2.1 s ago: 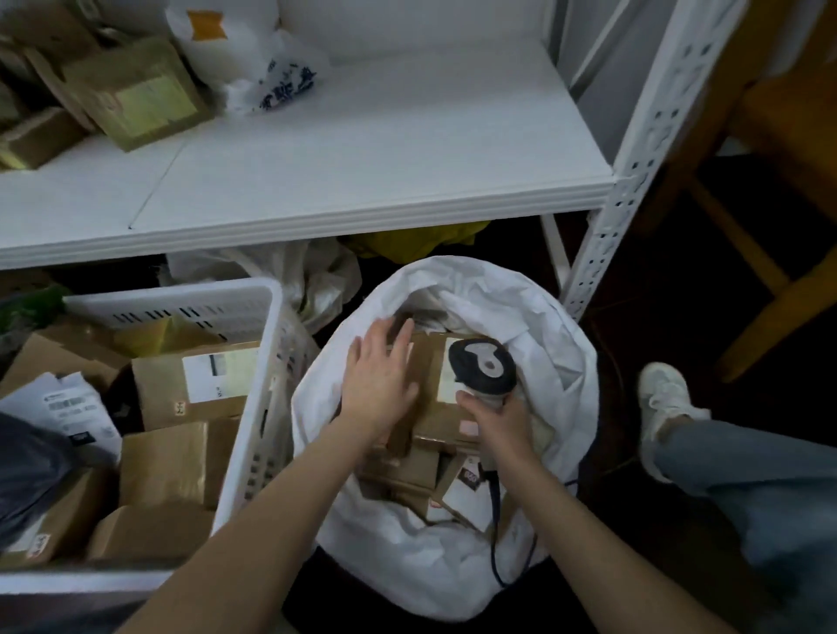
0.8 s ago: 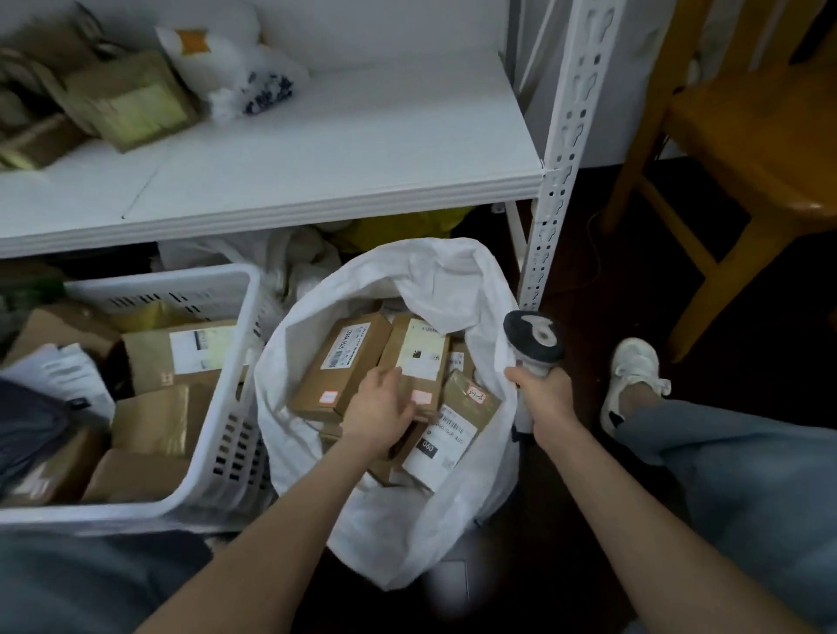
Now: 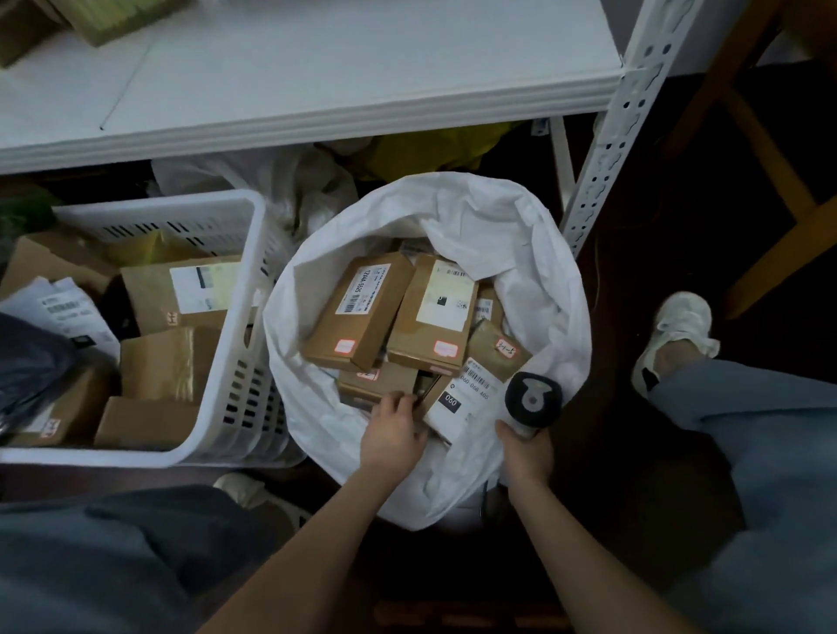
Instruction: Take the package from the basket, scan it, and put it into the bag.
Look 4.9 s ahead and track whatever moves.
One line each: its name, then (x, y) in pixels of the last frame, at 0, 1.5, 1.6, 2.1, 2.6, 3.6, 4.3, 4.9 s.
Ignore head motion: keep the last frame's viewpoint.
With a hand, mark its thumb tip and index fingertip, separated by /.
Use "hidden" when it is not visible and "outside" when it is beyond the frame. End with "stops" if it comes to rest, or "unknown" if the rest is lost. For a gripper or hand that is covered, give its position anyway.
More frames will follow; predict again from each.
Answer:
handheld barcode scanner: (530, 412) (574, 336) (545, 317) (514, 360) (526, 371) (523, 294) (486, 312) (454, 296)
large white woven sack: (426, 350) (431, 336) (434, 336) (445, 336) (445, 330) (433, 369) (443, 365) (443, 365)
brown box with barcode label and pink sticker: (358, 310) (358, 310) (358, 310) (358, 310) (358, 310) (358, 310) (358, 310) (379, 272)
left hand: (420, 426)/(412, 393) (395, 380)/(373, 367) (407, 376)/(385, 366) (338, 408)/(350, 337) (281, 333)/(272, 334) (272, 412)/(286, 406) (363, 350)/(361, 291) (372, 331)/(352, 287)
right hand: (493, 422)/(517, 418) (529, 355)/(557, 342) (503, 348)/(536, 321) (482, 398)/(502, 371) (491, 407)/(509, 384) (499, 335)/(506, 313) (470, 339)/(475, 323) (446, 323)/(449, 308)

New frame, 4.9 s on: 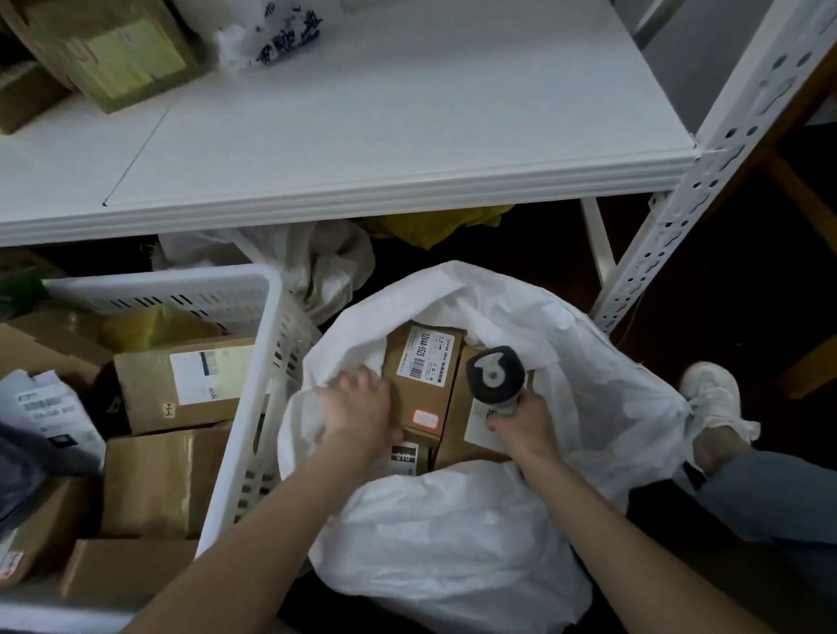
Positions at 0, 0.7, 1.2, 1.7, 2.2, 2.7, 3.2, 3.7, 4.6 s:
handheld barcode scanner: (498, 390) (543, 436) (568, 475) (520, 417) (492, 404) (522, 471) (490, 456) (271, 453) (276, 488)
large white woven sack: (477, 451) (477, 451) (477, 451) (477, 451) (477, 451) (465, 469) (483, 479) stops
flat brown box with white 12V4A label: (128, 570) (128, 570) (128, 570) (128, 570) (128, 570) (128, 570) (128, 570) (128, 570) (139, 544)
brown box with barcode label and pink sticker: (421, 379) (419, 384) (398, 434) (404, 404) (409, 359) (405, 388) stops
brown box with pale yellow label and pink sticker: (476, 421) (476, 421) (476, 421) (476, 421) (470, 417) (479, 452) stops
left hand: (400, 426)/(376, 372) (440, 420)/(419, 369) (424, 469)/(407, 428) (442, 477)/(425, 413) (427, 425)/(416, 375) (384, 523)/(362, 450) (370, 477)/(345, 415) (201, 521)/(175, 459) (77, 565)/(105, 505)
right hand: (489, 422)/(494, 405) (523, 468)/(523, 450) (537, 511)/(543, 493) (487, 437)/(501, 422) (466, 428)/(479, 413) (491, 494)/(505, 482) (458, 472)/(456, 483) (238, 479)/(237, 480) (246, 516)/(236, 518)

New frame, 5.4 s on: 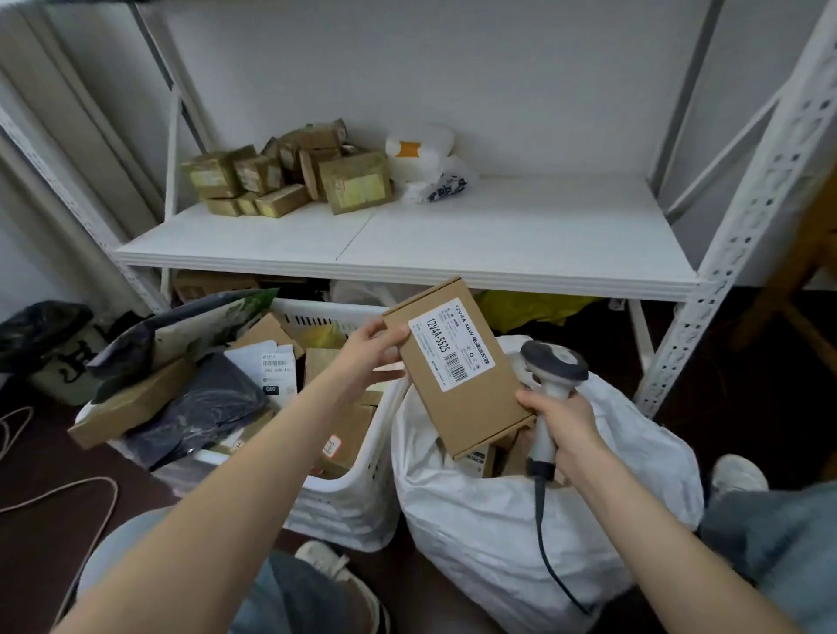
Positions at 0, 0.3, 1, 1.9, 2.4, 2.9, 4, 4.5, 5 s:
handheld barcode scanner: (551, 390) (585, 378) (565, 456) (574, 413) (513, 395) (403, 378) (525, 365) (573, 394) (585, 406)
flat brown box with white 12V4A label: (459, 366) (486, 386) (514, 380) (539, 441) (525, 452) stops
brown box wrapped in yellowish tape: (324, 365) (324, 365) (324, 365) (324, 365) (324, 365) (349, 370) (431, 309) (484, 356) (502, 351)
left hand: (406, 331)/(403, 328) (425, 347)/(428, 352) (461, 403)/(456, 398) (510, 444)/(494, 441) (444, 380)/(446, 375) (342, 384)/(326, 355) (403, 334)/(401, 305) (437, 377)/(450, 339) (475, 391)/(474, 381)
right hand: (515, 397)/(522, 388) (552, 392)/(558, 382) (533, 452)/(532, 464) (546, 410)/(547, 418) (488, 398)/(490, 405) (384, 382)/(386, 388) (503, 343)/(495, 353) (539, 378)/(542, 381) (545, 396)/(555, 397)

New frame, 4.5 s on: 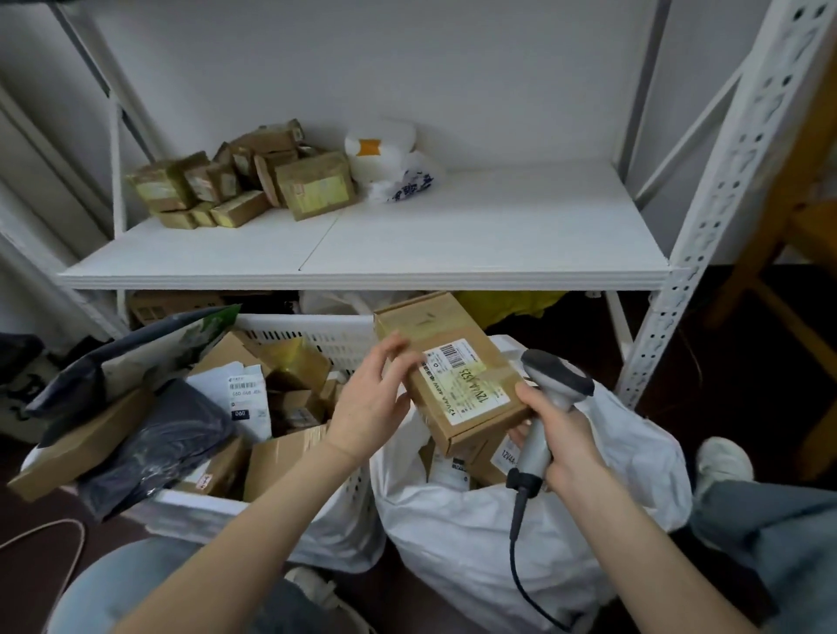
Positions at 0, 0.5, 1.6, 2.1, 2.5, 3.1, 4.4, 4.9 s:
handheld barcode scanner: (549, 403) (563, 414) (608, 429) (538, 477) (531, 497) (558, 425) (326, 394) (316, 403)
brown box wrapped in yellowish tape: (452, 371) (469, 361) (496, 394) (487, 397) (488, 399) (496, 377) (549, 444) (549, 444)
left hand: (407, 395)/(416, 354) (448, 407)/(447, 395) (425, 409)/(433, 409) (424, 409)/(427, 398) (426, 412)/(428, 400) (468, 366)/(456, 347) (242, 422)/(222, 397) (205, 432)/(202, 422)
right hand: (513, 389)/(517, 391) (521, 407)/(532, 405) (566, 422)/(573, 424) (502, 476)/(507, 497) (497, 498)/(504, 526) (524, 422)/(529, 433) (300, 400)/(305, 408) (295, 414)/(297, 421)

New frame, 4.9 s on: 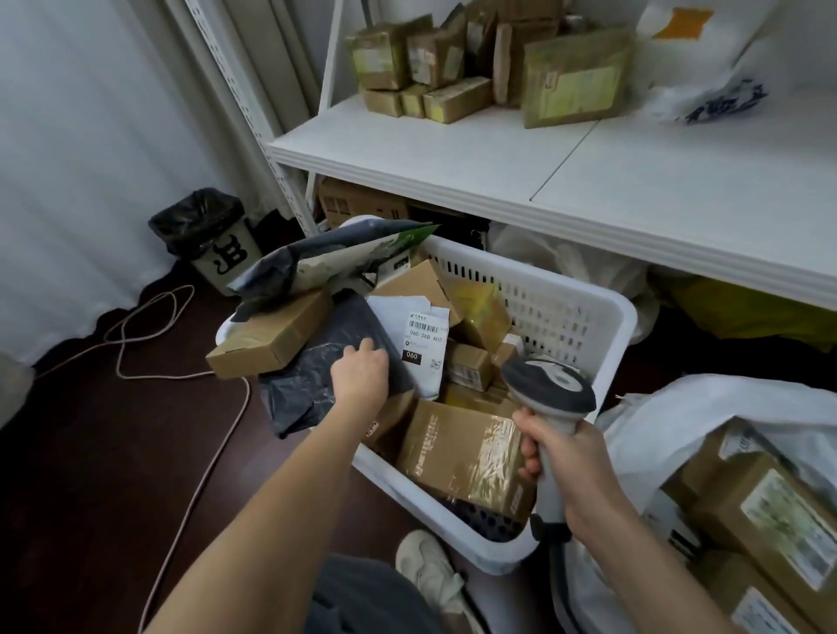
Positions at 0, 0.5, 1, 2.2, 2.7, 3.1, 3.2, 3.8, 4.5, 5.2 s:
handheld barcode scanner: (549, 416) (508, 420) (591, 429) (622, 478) (778, 557) outside outside outside outside (833, 545)
dark grey plastic mailer: (327, 363) (330, 354) (409, 295) (543, 444) (605, 435) outside (826, 532) (737, 537) outside (779, 587)
left hand: (380, 369)/(377, 356) (381, 374)/(370, 360) (406, 242)/(409, 236) (525, 421)/(484, 423) (560, 409)/(574, 398) (744, 410)/(768, 409) (705, 446)/(725, 450) (649, 471)/(663, 467) (776, 463)/(786, 434) (618, 425)/(617, 379)
right hand: (514, 416)/(517, 429) (470, 424)/(471, 427) (536, 426)/(542, 420) (581, 479)/(591, 462) (709, 538)/(705, 550) outside outside outside outside (762, 521)/(774, 543)

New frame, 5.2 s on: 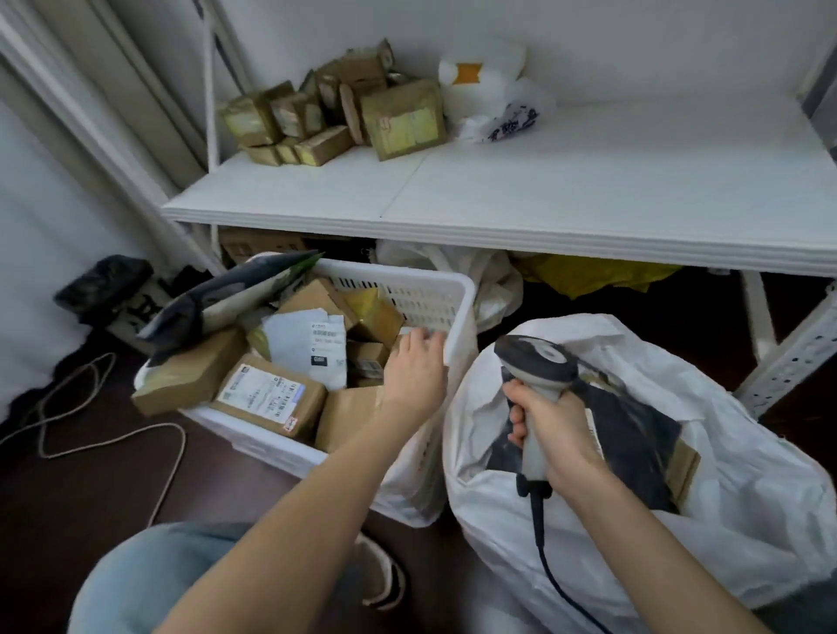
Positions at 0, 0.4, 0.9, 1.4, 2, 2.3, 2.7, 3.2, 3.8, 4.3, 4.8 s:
handheld barcode scanner: (536, 390) (384, 355) (388, 349) (477, 326) (669, 415) (672, 471) (618, 516) (622, 520) (633, 515) (633, 511) (693, 404)
pale grey mailer with 060 label: (307, 346) (307, 346) (314, 353) (373, 302) (531, 409) (509, 406) (502, 412) (502, 414) (507, 411) (508, 409) (575, 399)
left hand: (444, 363)/(439, 331) (328, 387)/(318, 355) (309, 329)/(310, 320) (340, 269)/(334, 263) (477, 406)/(481, 393) (457, 397)/(462, 394) (459, 406)/(463, 406) (461, 406)/(465, 406) (467, 407)/(468, 403) (469, 402)/(469, 398) (549, 379)/(544, 337)
right hand: (504, 389)/(507, 398) (358, 363)/(360, 370) (365, 355)/(367, 358) (426, 333)/(443, 321) (613, 420)/(633, 405) (614, 461)/(617, 484) (567, 510)/(574, 545) (573, 514)/(588, 558) (582, 507)/(592, 539) (581, 505)/(596, 545) (648, 395)/(652, 406)

